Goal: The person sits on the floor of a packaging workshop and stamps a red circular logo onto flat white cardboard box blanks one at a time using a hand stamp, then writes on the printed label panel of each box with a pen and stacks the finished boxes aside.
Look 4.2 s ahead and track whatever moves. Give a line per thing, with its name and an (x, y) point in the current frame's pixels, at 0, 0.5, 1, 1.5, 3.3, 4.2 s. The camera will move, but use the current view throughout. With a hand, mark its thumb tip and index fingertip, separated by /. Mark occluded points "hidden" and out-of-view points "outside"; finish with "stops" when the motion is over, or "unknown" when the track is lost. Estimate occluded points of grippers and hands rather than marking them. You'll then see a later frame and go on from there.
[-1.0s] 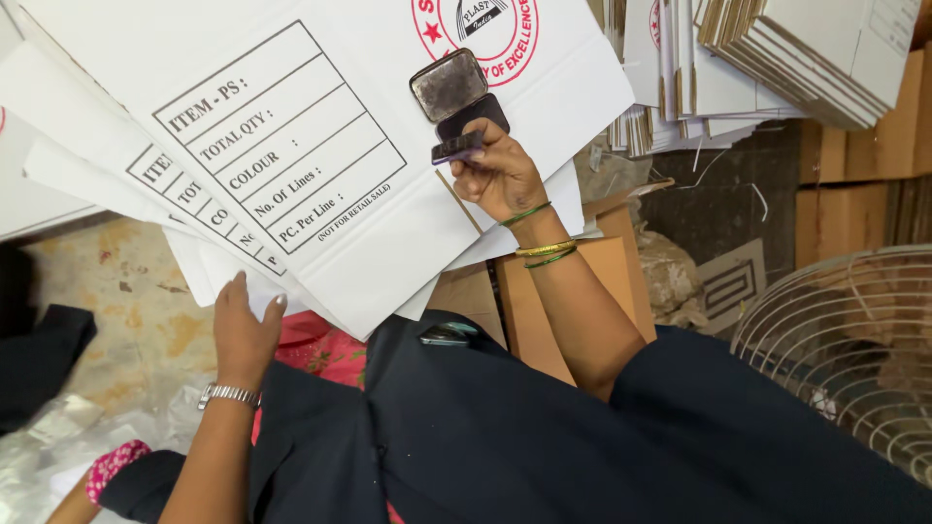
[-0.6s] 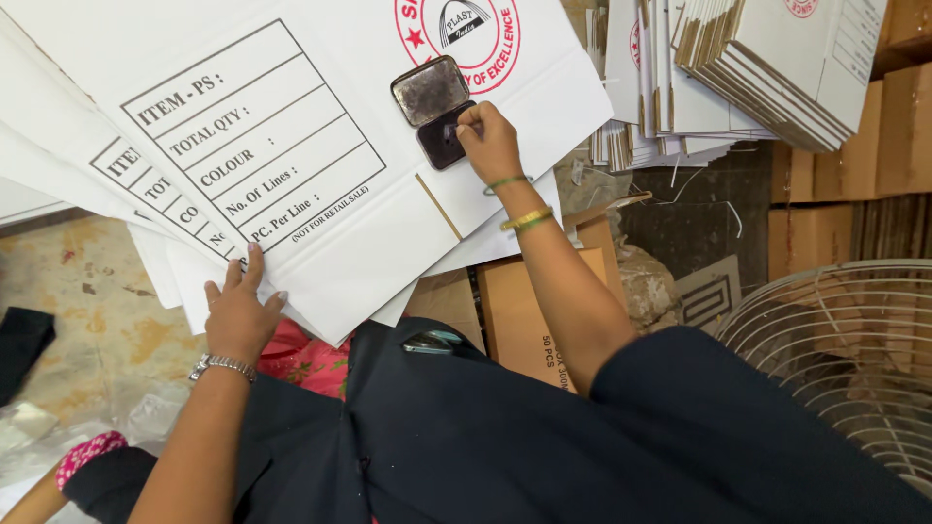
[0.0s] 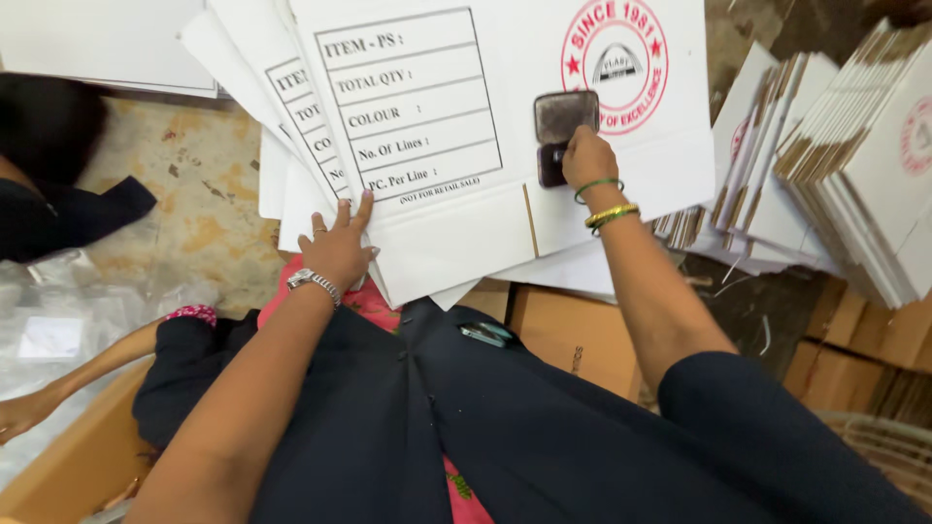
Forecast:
small black hand stamp: (562, 156) (450, 120) (448, 125) hidden (617, 175) (607, 215)
open metal ink pad tin: (565, 138) (565, 138) (565, 138) (563, 139) (548, 171) (536, 193)
flat white printed box blank: (510, 109) (510, 109) (504, 101) (508, 101) outside outside
left hand: (377, 252)/(371, 193) (377, 264)/(383, 205) (399, 269)/(378, 258) (391, 248)/(378, 246) (181, 120)/(201, 94) outside
right hand: (564, 136)/(568, 136) (461, 97)/(464, 96) (458, 116)/(457, 106) (595, 95)/(580, 77) (596, 174)/(605, 166) (586, 212)/(595, 207)

